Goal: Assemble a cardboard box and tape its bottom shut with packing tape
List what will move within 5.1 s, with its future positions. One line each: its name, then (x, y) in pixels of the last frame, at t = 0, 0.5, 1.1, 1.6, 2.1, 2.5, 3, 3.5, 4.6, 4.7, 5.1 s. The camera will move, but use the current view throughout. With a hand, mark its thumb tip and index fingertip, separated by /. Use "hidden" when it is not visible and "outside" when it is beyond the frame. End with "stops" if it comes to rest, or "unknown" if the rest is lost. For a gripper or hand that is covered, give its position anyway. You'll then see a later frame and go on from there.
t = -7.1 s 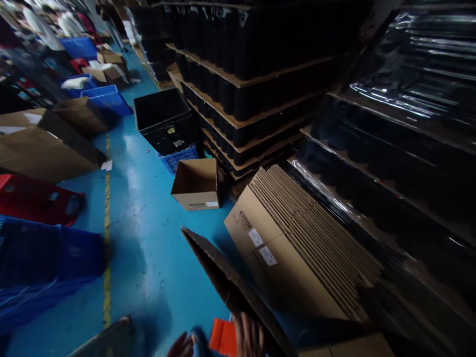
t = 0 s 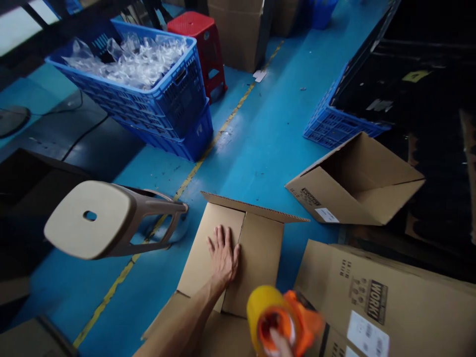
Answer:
brown cardboard box: (232, 263) (233, 263) (237, 262) (236, 263) (240, 261) (243, 258) (238, 261) (238, 262) (234, 261) stops
orange tape dispenser with tape roll: (281, 321) (269, 288) (257, 254) (238, 261) (246, 253) (249, 252) (276, 258) (272, 262) (228, 267) (227, 266) (219, 264)
left hand: (236, 245)/(229, 229) (236, 243)/(231, 228) (200, 271)/(191, 260) (201, 270)/(191, 259) (211, 254)/(195, 239) (213, 244)/(200, 235) (210, 238)/(199, 232) (208, 244)/(194, 234) (202, 247)/(206, 244) (206, 248)/(215, 255) (206, 247)/(210, 257)

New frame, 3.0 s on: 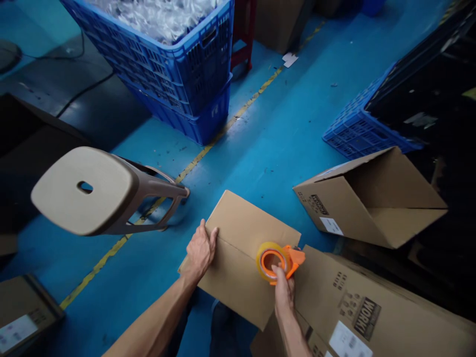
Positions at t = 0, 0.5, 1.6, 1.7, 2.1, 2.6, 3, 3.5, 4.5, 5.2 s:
brown cardboard box: (239, 258) (238, 259) (238, 260) (237, 260) (237, 260) (237, 260) (239, 256) (235, 252) (240, 251) (285, 254)
orange tape dispenser with tape roll: (279, 262) (275, 265) (230, 264) (229, 263) (220, 260) (219, 255) (219, 251) (218, 248) (285, 278) (296, 275)
left hand: (212, 229)/(201, 221) (209, 235)/(195, 221) (205, 240)/(208, 235) (210, 243)/(217, 250) (210, 240)/(211, 250) (186, 216)/(186, 222) (200, 222)/(195, 223) (213, 213)/(211, 203) (268, 244)/(262, 224) (276, 241)/(267, 219)
right hand: (274, 263)/(276, 260) (270, 265)/(274, 259) (234, 269)/(234, 251) (234, 269)/(234, 251) (226, 268)/(227, 246) (227, 263)/(227, 243) (223, 262)/(225, 239) (219, 265)/(216, 235) (298, 294)/(282, 269) (287, 279)/(279, 272)

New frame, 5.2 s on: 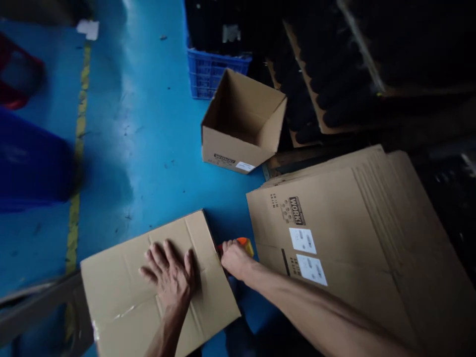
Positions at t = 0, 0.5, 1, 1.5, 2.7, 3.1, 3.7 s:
brown cardboard box: (160, 293) (198, 272) (176, 302) (150, 336) (193, 298) (196, 292) (210, 306)
orange tape dispenser with tape roll: (239, 248) (234, 239) (226, 260) (234, 279) (233, 298) (230, 292) (262, 336)
right hand: (233, 261)/(225, 262) (235, 233)/(236, 227) (216, 275)/(234, 254) (228, 288)/(250, 265) (239, 321)/(245, 287) (234, 316)/(239, 281) (266, 355)/(265, 320)

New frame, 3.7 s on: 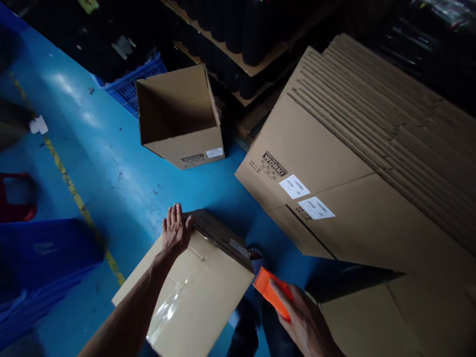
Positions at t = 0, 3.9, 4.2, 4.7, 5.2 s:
brown cardboard box: (190, 293) (166, 317) outside outside (167, 323)
orange tape dispenser with tape roll: (272, 292) (171, 306) (186, 299) (186, 317) hidden
left hand: (189, 216)/(178, 204) outside (113, 335)/(149, 312) (135, 323)/(162, 330) (136, 234)/(139, 241)
right hand: (284, 305)/(267, 278) (171, 302)/(176, 276) (184, 312)/(193, 274) (201, 315)/(181, 293) unknown

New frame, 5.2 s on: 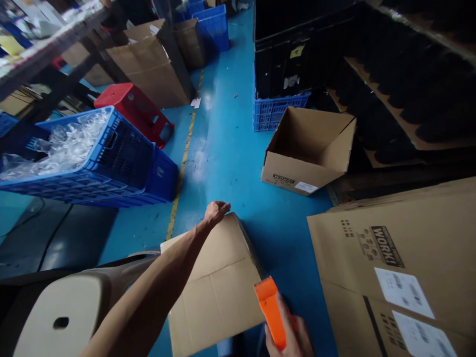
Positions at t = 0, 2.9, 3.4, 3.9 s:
brown cardboard box: (214, 286) (214, 277) (215, 276) (209, 277)
orange tape dispenser with tape roll: hidden (285, 287) outside outside
left hand: (230, 203)/(227, 209) (243, 212)/(240, 210) (280, 315)/(283, 306) (276, 308)/(287, 300)

